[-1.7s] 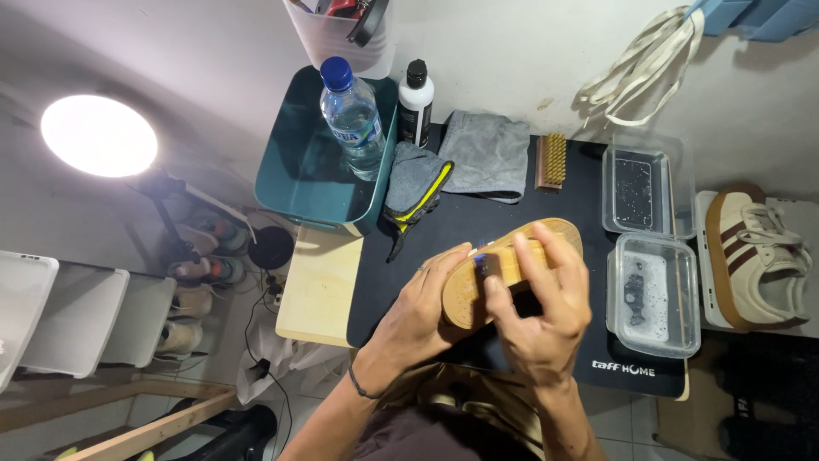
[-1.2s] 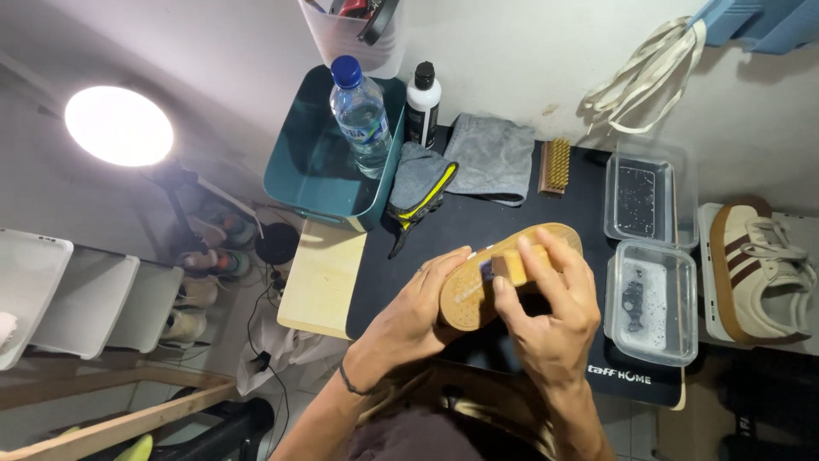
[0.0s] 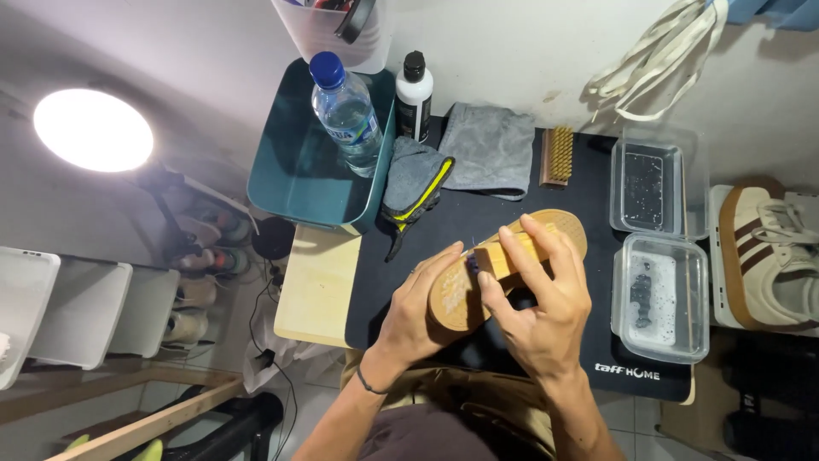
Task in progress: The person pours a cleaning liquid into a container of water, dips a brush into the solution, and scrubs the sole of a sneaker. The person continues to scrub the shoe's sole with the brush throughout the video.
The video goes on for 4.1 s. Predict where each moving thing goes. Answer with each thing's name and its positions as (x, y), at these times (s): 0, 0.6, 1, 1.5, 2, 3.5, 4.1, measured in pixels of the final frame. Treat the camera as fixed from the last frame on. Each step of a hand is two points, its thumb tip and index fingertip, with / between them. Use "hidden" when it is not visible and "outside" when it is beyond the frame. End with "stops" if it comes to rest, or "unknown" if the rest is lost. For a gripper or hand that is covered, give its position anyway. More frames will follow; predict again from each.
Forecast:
wooden brush with blue bristles: (509, 257) (510, 262) (479, 293) (458, 312) (483, 302) (544, 260) (523, 259)
left hand: (478, 314)/(456, 254) (478, 308)/(465, 250) (460, 287)/(469, 252) (460, 285)/(465, 247) (472, 299)/(460, 246) (487, 315)/(465, 251) (482, 305)/(468, 246)
right hand: (487, 269)/(504, 234) (485, 279)/(501, 244) (453, 330)/(454, 294) (433, 337)/(430, 320) (458, 338)/(469, 309) (525, 267)/(540, 240) (492, 276)/(510, 247)

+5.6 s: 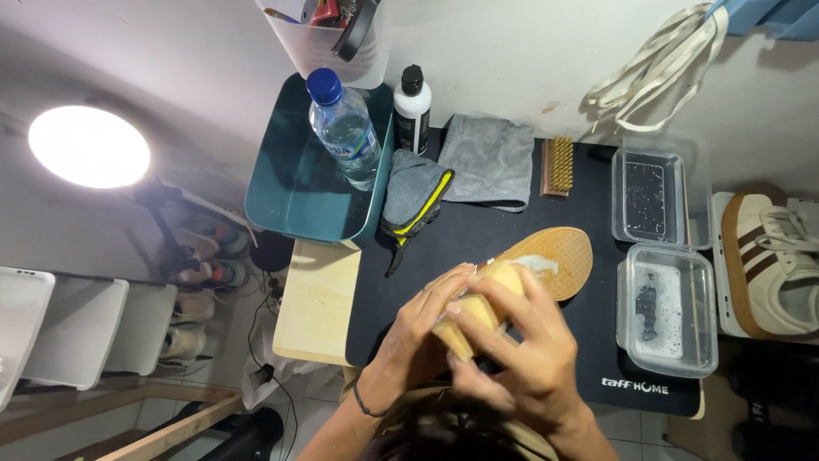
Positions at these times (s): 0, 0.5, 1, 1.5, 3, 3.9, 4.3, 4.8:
wooden brush with blue bristles: (477, 309) (499, 301) (536, 275) (542, 300) (546, 258) (482, 301) (481, 304) (490, 338)
left hand: (468, 315)/(468, 278) (480, 321)/(465, 270) (489, 336)/(463, 268) (489, 338)/(462, 269) (496, 345)/(466, 274) (471, 310)/(467, 276) (470, 315)/(465, 277) (480, 328)/(466, 272)
right hand: (453, 348)/(455, 315) (473, 338)/(481, 307) (506, 288)/(523, 265) (519, 315)/(529, 293) (523, 268)/(535, 235) (445, 338)/(455, 293) (454, 347)/(456, 307) (472, 387)/(469, 351)

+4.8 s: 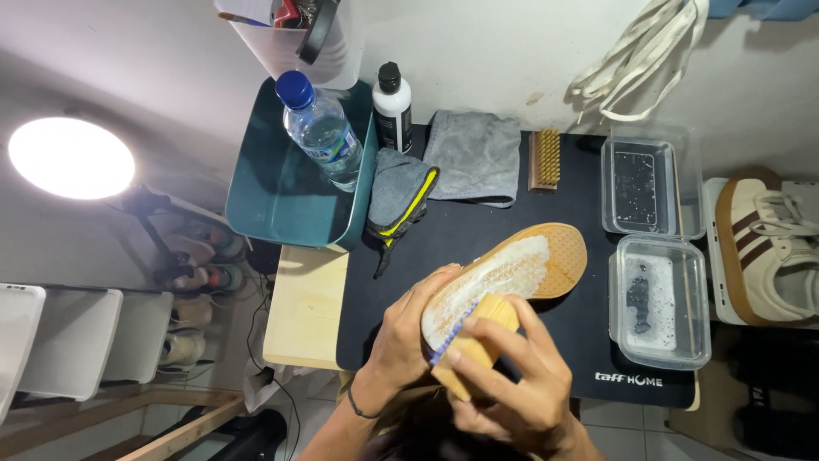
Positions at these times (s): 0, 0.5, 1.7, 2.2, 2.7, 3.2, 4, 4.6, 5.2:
gum-soled sneaker: (500, 283) (501, 285) (499, 287) (498, 285) (500, 285) (493, 284) (496, 289) (491, 283) (471, 288)
wooden brush with blue bristles: (473, 342) (496, 330) (500, 268) (508, 305) (496, 318) (531, 262) (503, 263) (527, 272) (522, 273)
left hand: (466, 331)/(451, 273) (474, 334)/(449, 269) (474, 336)/(449, 272) (477, 335)/(449, 268) (475, 334)/(450, 265) (477, 342)/(448, 265) (476, 339)/(450, 272) (474, 339)/(445, 265) (458, 339)/(419, 273)
right hand: (456, 392)/(453, 355) (477, 366)/(476, 338) (469, 288)/(474, 256) (481, 340)/(487, 308) (478, 358)/(475, 326) (505, 272)/(517, 247) (478, 272)/(487, 242) (505, 280)/(516, 256) (496, 278)/(511, 261)

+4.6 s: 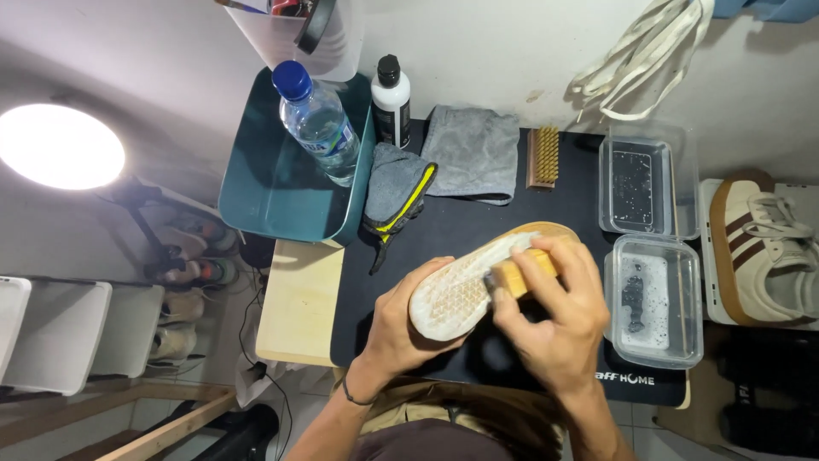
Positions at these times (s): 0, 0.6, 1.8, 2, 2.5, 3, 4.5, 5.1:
gum-soled sneaker: (489, 282) (468, 286) (475, 296) (479, 295) (475, 296) (468, 288) (447, 296) (448, 299)
wooden brush with blue bristles: (525, 271) (520, 272) (518, 254) (546, 228) (528, 248) (517, 274) (513, 251) (496, 258)
left hand: (471, 338)/(442, 264) (455, 338)/(417, 271) (464, 352)/(429, 283) (466, 353)/(431, 284) (468, 354)/(428, 283) (461, 341)/(421, 276) (443, 346)/(398, 286) (447, 354)/(401, 290)
right hand: (502, 280)/(514, 255) (494, 277)/(509, 260) (494, 279)/(500, 244) (533, 238)/(544, 206) (508, 261)/(519, 239) (492, 295)/(499, 267) (495, 263)/(501, 234) (475, 282)/(478, 246)

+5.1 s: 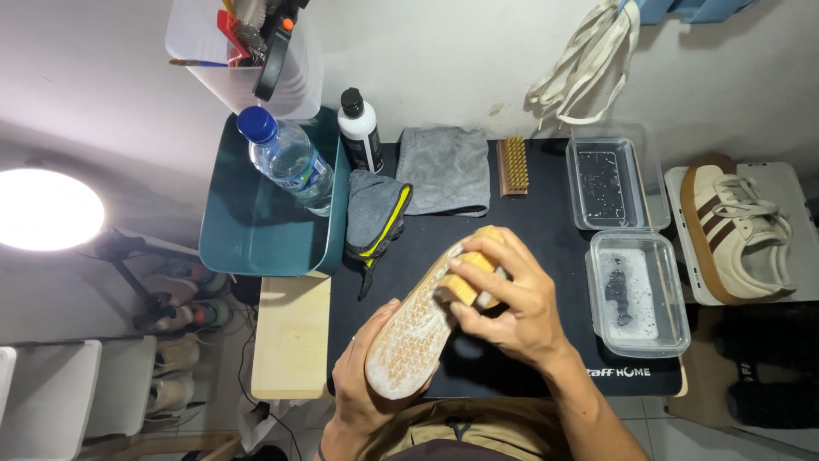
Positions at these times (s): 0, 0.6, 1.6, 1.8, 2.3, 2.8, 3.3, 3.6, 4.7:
wooden brush with blue bristles: (472, 271) (517, 271) (500, 234) (506, 235) (449, 299) (439, 297) (443, 299) (437, 293) (378, 350)
left hand: (438, 372)/(385, 314) (429, 358)/(380, 299) (433, 362)/(380, 306) (436, 369)/(384, 310) (431, 368)/(384, 312) (432, 364)/(382, 311) (423, 380)/(380, 308) (420, 373)/(378, 312) (399, 352)/(378, 311)
right hand: (456, 297)/(453, 262) (505, 288)/(497, 260) (484, 256)/(488, 224) (498, 244)/(503, 216) (432, 336)/(428, 302) (420, 316)/(427, 285) (429, 309)/(430, 284) (412, 318)/(417, 292) (364, 391)/(357, 368)

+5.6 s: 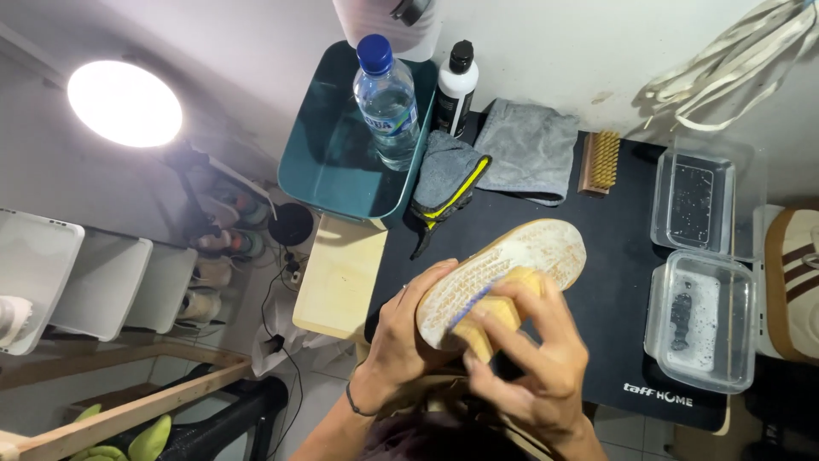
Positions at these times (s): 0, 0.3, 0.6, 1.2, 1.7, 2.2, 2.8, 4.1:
wooden brush with blue bristles: (494, 312) (506, 309) (515, 295) (491, 275) (489, 266) (424, 335) (446, 336) (477, 308)
left hand: (474, 339)/(444, 267) (478, 339)/(446, 266) (476, 335)/(448, 268) (477, 345)/(444, 267) (473, 332)/(442, 268) (446, 317)/(446, 268) (454, 318)/(446, 265) (469, 332)/(441, 268)
right hand: (468, 345)/(477, 316) (489, 333)/(500, 303) (493, 311)/(505, 280) (468, 291)/(480, 258) (461, 283)/(467, 254) (408, 381)/(390, 351) (425, 382)/(419, 346) (456, 346)/(455, 318)

